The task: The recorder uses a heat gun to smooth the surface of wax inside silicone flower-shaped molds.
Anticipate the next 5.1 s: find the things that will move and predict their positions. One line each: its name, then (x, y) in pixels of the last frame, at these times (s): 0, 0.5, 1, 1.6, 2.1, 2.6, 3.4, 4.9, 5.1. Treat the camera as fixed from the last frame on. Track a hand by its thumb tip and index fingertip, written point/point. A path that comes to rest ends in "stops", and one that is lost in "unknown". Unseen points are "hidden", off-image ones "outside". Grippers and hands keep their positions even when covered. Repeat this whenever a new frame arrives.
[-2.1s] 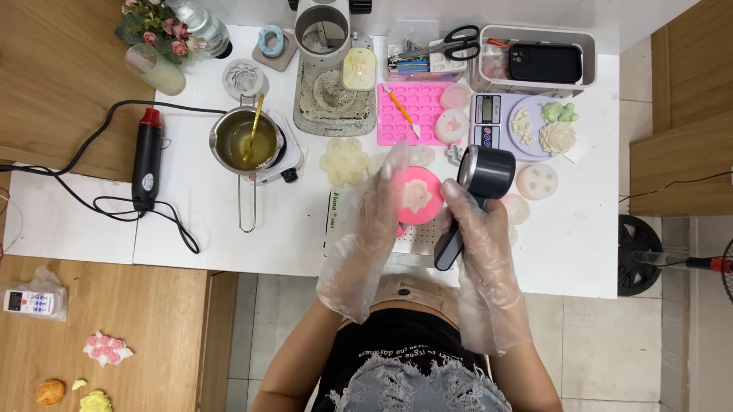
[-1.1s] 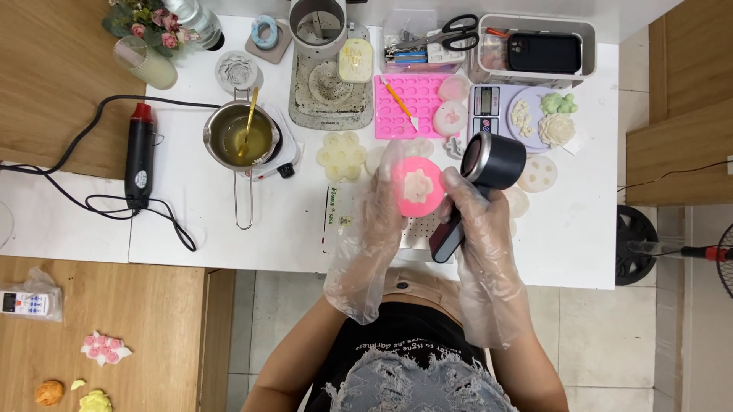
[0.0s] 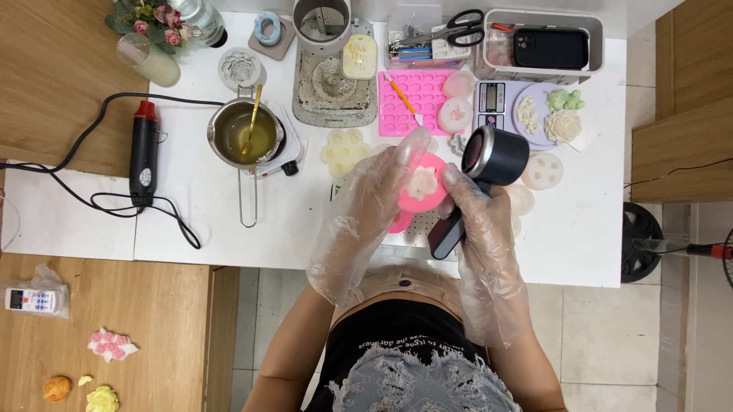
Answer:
round pink flower mold with white wax: (421, 183) (420, 189) (422, 212) (413, 185) (402, 176) (405, 177) (409, 176) (389, 170) (389, 174)
dark blue handheld fan: (486, 176) (487, 178) (488, 179) (493, 175) (446, 201) (443, 199) (444, 199) (441, 195) (449, 193)
left hand: (405, 182)/(427, 130) (420, 153)/(413, 186) (410, 180)/(417, 197) (397, 155)/(402, 190) (382, 158)/(380, 181) (386, 166)/(377, 185) (394, 167)/(383, 188) (376, 166)/(370, 141) (372, 154)/(384, 148)
right hand: (447, 175)/(449, 177) (448, 178)/(450, 180) (445, 199)/(451, 194) (449, 181)/(458, 180) (412, 218)/(424, 203) (412, 217)/(417, 206) (416, 218)/(419, 204) (417, 224)/(419, 203) (425, 222)/(426, 203)

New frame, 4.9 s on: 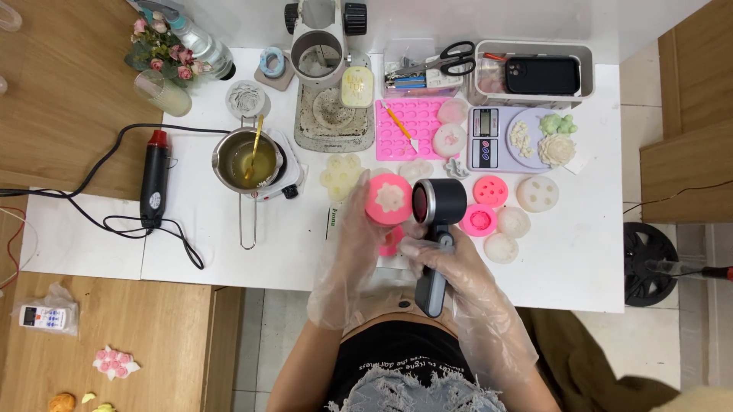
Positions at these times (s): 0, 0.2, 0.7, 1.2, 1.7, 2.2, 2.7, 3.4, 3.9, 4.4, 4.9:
round pink flower mold with white wax: (389, 199) (388, 204) (421, 307) (431, 339) (353, 197) (365, 196) (374, 207) (365, 207) (352, 200) (356, 204) (369, 206)
dark blue handheld fan: (439, 223) (447, 221) (471, 218) (466, 218) (434, 228) (430, 229) (424, 228) (439, 230) (443, 232) (439, 237) (434, 228)
left hand: (376, 197)/(371, 172) (371, 186)/(383, 179) (412, 297)/(364, 248) (445, 306)/(389, 245) (322, 182)/(346, 169) (336, 179)/(353, 155) (362, 198)/(365, 158) (331, 196)/(336, 162) (325, 185)/(357, 171) (331, 185)/(369, 184) (352, 192)/(370, 173)
right hand: (416, 252)/(418, 231) (423, 250)/(425, 231) (447, 243)/(448, 228) (446, 244)/(442, 228) (411, 251)/(411, 236) (407, 251)/(406, 242) (393, 248)/(403, 228) (408, 250)/(415, 236) (423, 261)/(423, 240) (417, 264)/(419, 246) (408, 253)/(414, 238)

